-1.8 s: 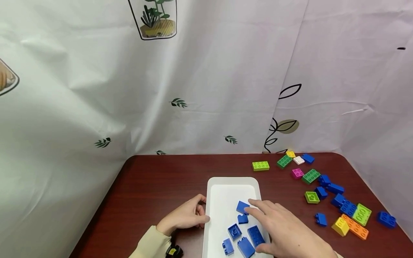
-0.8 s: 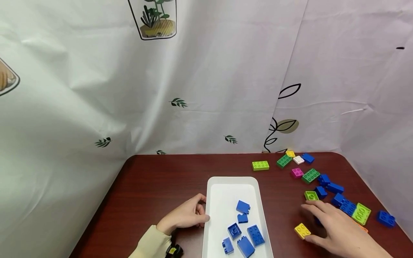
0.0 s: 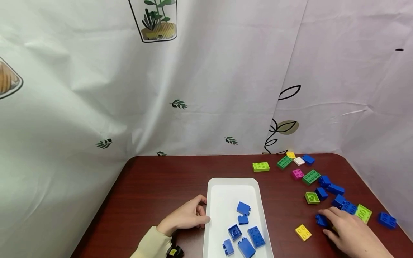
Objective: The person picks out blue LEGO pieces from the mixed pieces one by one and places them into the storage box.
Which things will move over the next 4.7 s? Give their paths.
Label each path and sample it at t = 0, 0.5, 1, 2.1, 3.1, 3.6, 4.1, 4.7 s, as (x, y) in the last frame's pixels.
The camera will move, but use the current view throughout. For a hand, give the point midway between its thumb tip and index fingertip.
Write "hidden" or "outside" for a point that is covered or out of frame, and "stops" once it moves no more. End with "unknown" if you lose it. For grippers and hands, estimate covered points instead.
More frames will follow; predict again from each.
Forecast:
small blue brick: (322, 220) (321, 219) (311, 212) (263, 210) (254, 221) stops
right hand: (320, 228) (318, 226) (308, 219) (260, 217) (252, 220) (267, 207) (286, 199) (306, 200)

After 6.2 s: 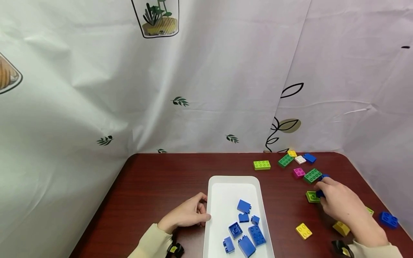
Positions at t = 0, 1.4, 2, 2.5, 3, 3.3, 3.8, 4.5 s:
square blue brick: (321, 193) (285, 205) (263, 213) (245, 214) (235, 213) stops
right hand: (319, 197) (279, 213) (258, 220) (240, 221) (229, 220) (224, 218) (242, 212) (309, 205)

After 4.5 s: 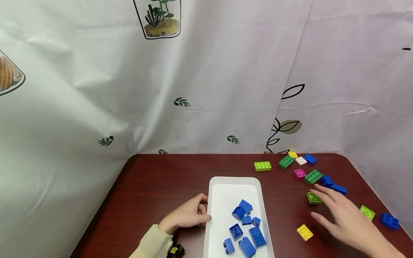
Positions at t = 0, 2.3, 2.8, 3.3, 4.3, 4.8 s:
chunky blue brick: (390, 221) hidden hidden (369, 217) (283, 202) (250, 216)

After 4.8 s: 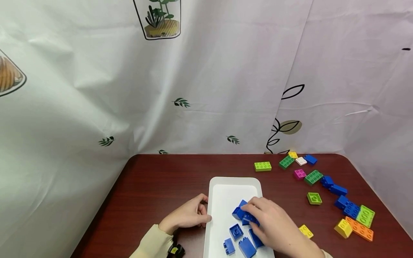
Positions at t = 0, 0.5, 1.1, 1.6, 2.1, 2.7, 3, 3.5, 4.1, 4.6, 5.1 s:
chunky blue brick: (250, 216) (229, 221) (222, 210) stops
long flat blue brick: (338, 190) (338, 190) (338, 190) (338, 190) (338, 190) (334, 188) (334, 189) (336, 189) (332, 183) (306, 182) (272, 196)
right hand: (242, 221) (221, 226) (229, 222) (264, 201) (300, 188) (330, 190) (333, 191) (338, 192) (337, 187) (303, 185) (268, 201)

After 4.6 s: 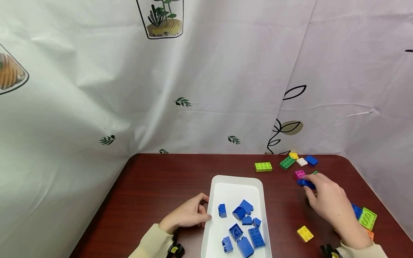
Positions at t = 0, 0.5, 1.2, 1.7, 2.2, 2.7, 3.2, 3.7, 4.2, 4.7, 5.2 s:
long flat blue brick: (307, 183) (272, 197) (255, 210) stops
small square blue brick: (344, 204) (344, 204) (344, 204) (344, 204) (344, 204) (344, 204) (342, 203) (340, 203) (339, 202) (338, 198) (315, 194)
right hand: (303, 186) (269, 202) (251, 216) (247, 215) (259, 207) (288, 194) (315, 193) (329, 201) (335, 205) (335, 202) (311, 199)

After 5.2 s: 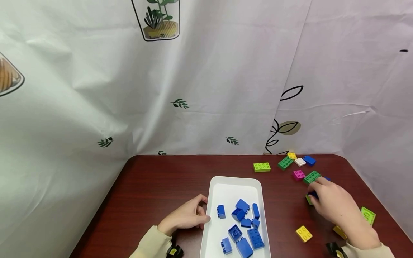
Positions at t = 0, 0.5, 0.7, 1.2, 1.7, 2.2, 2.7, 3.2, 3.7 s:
small square blue brick: (313, 194) (289, 200) (276, 209) (258, 234) (253, 253) (259, 256) stops
right hand: (310, 199) (283, 206) (270, 215) (250, 243) outside outside (244, 255) (278, 227) (317, 215)

